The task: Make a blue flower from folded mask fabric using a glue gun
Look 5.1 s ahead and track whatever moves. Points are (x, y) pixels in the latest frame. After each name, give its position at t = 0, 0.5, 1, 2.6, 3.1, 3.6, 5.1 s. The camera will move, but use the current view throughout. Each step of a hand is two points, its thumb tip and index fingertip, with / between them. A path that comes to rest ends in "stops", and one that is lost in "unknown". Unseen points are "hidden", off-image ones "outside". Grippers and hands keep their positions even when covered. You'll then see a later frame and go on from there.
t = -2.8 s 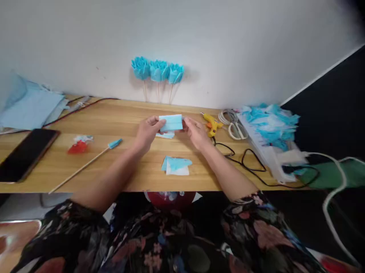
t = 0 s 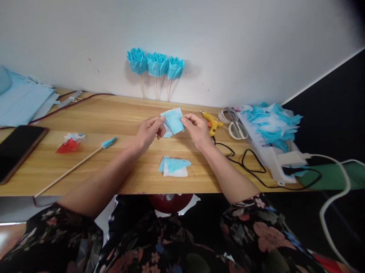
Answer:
blue and white mask fabric piece: (173, 121) (173, 122) (172, 120) (171, 128) (173, 122) (171, 122) (176, 133)
left hand: (168, 114)/(162, 134) (171, 123)/(161, 135) (169, 122)/(161, 134) (168, 121)/(162, 130) (168, 119)/(164, 129) (162, 112)/(160, 113) (171, 123)/(173, 124)
right hand: (181, 118)/(178, 122) (181, 117)/(179, 121) (179, 119)/(177, 120) (177, 123)/(179, 104) (178, 122)/(181, 124) (178, 122)/(180, 124) (177, 124)/(177, 126)

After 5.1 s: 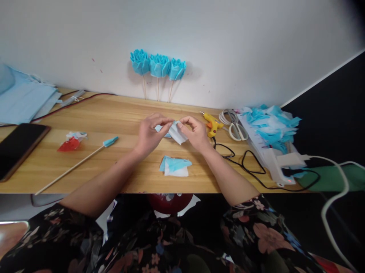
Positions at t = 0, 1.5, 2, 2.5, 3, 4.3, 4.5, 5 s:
blue and white mask fabric piece: (177, 133) (175, 131) (174, 128) (172, 123) (177, 118) (172, 128) (172, 127) (169, 131)
left hand: (172, 123)/(175, 124) (168, 122)/(168, 124) (167, 115)/(167, 119) (170, 122)/(167, 126) (160, 118)/(162, 114) (165, 126)/(167, 119) (164, 128)/(167, 121) (159, 129)/(163, 123)
right hand: (178, 124)/(178, 126) (175, 127)/(173, 120) (178, 124)/(178, 126) (178, 123)/(176, 116) (183, 118)/(184, 109) (177, 127)/(173, 118) (177, 125)/(176, 115) (174, 128)/(172, 118)

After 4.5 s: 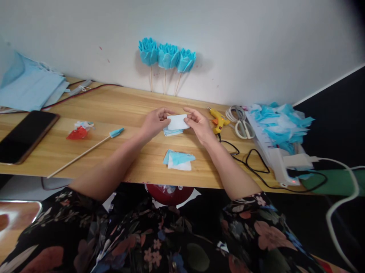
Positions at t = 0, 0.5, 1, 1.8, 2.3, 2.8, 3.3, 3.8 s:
blue and white mask fabric piece: (178, 121) (174, 125) (171, 125) hidden hidden hidden hidden hidden
stack of mask fabric rectangles: (172, 132) (172, 132) (172, 129) (176, 121) (175, 122) (183, 123) (179, 133) (177, 132)
left hand: (170, 121)/(173, 115) (164, 123)/(168, 117) (166, 126)/(169, 120) (171, 122)/(171, 120) (172, 123)/(170, 122) (174, 113)/(171, 121) (176, 131)/(177, 133) (178, 122)/(182, 119)
right hand: (183, 119)/(183, 109) (180, 122)/(178, 112) (177, 123)/(174, 116) (175, 128)/(176, 119) (178, 125)/(181, 126) (183, 121)/(180, 122) (182, 122)/(179, 115) (179, 168)/(175, 162)

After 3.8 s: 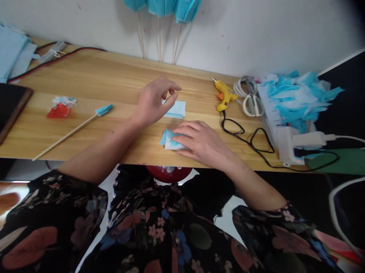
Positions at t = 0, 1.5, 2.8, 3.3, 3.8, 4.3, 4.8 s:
blue mask fabric rectangle: (175, 139) hidden hidden (166, 72) (180, 129) (182, 141) (182, 141)
layered white and blue mask fabric piece: (171, 144) (180, 89) (182, 93) (187, 81) (197, 76) (181, 81) (177, 78)
left hand: (175, 96)/(180, 92) (169, 81)/(166, 65) (175, 91)/(173, 95) (160, 68)/(156, 78) (186, 113)/(183, 120) (176, 88)/(173, 103) (169, 86)/(166, 97)
right hand: (177, 148)/(172, 142) (189, 89)/(190, 99) (189, 87)/(186, 98) (195, 83)/(194, 94) (208, 77)/(206, 84) (188, 89)/(186, 93) (195, 84)/(190, 91)

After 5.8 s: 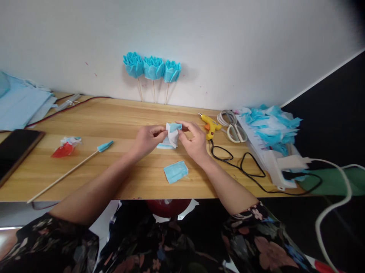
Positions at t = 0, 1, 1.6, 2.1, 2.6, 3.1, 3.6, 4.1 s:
layered white and blue mask fabric piece: (173, 133) (178, 131) (173, 129) (166, 132) (170, 130) (169, 132) (167, 134) (165, 134)
left hand: (166, 134)/(164, 140) (169, 135)/(165, 143) (163, 124)/(162, 128) (167, 127)/(166, 130) (170, 131)/(170, 129) (166, 127)/(168, 129) (166, 123)/(166, 130) (168, 127)/(164, 132)
right hand: (178, 131)/(173, 124) (174, 133)/(173, 121) (179, 129)/(177, 123) (174, 138)/(166, 135) (177, 129)/(173, 120) (174, 131)/(175, 131) (173, 133)/(174, 133) (175, 130)/(172, 129)

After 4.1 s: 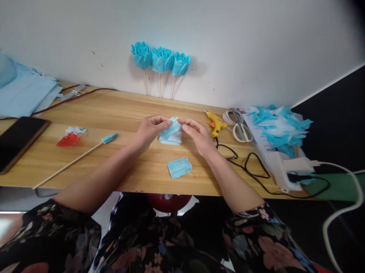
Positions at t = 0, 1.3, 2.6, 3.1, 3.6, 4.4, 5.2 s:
layered white and blue mask fabric piece: (171, 129) (171, 132) (170, 134) (169, 135) (167, 136) (166, 133) (170, 135)
right hand: (182, 125)/(178, 124) (191, 120)/(177, 122) (178, 129)/(177, 129) (181, 126)/(175, 125) (181, 129)/(172, 126) (181, 132)/(171, 127) (177, 131)/(174, 118)

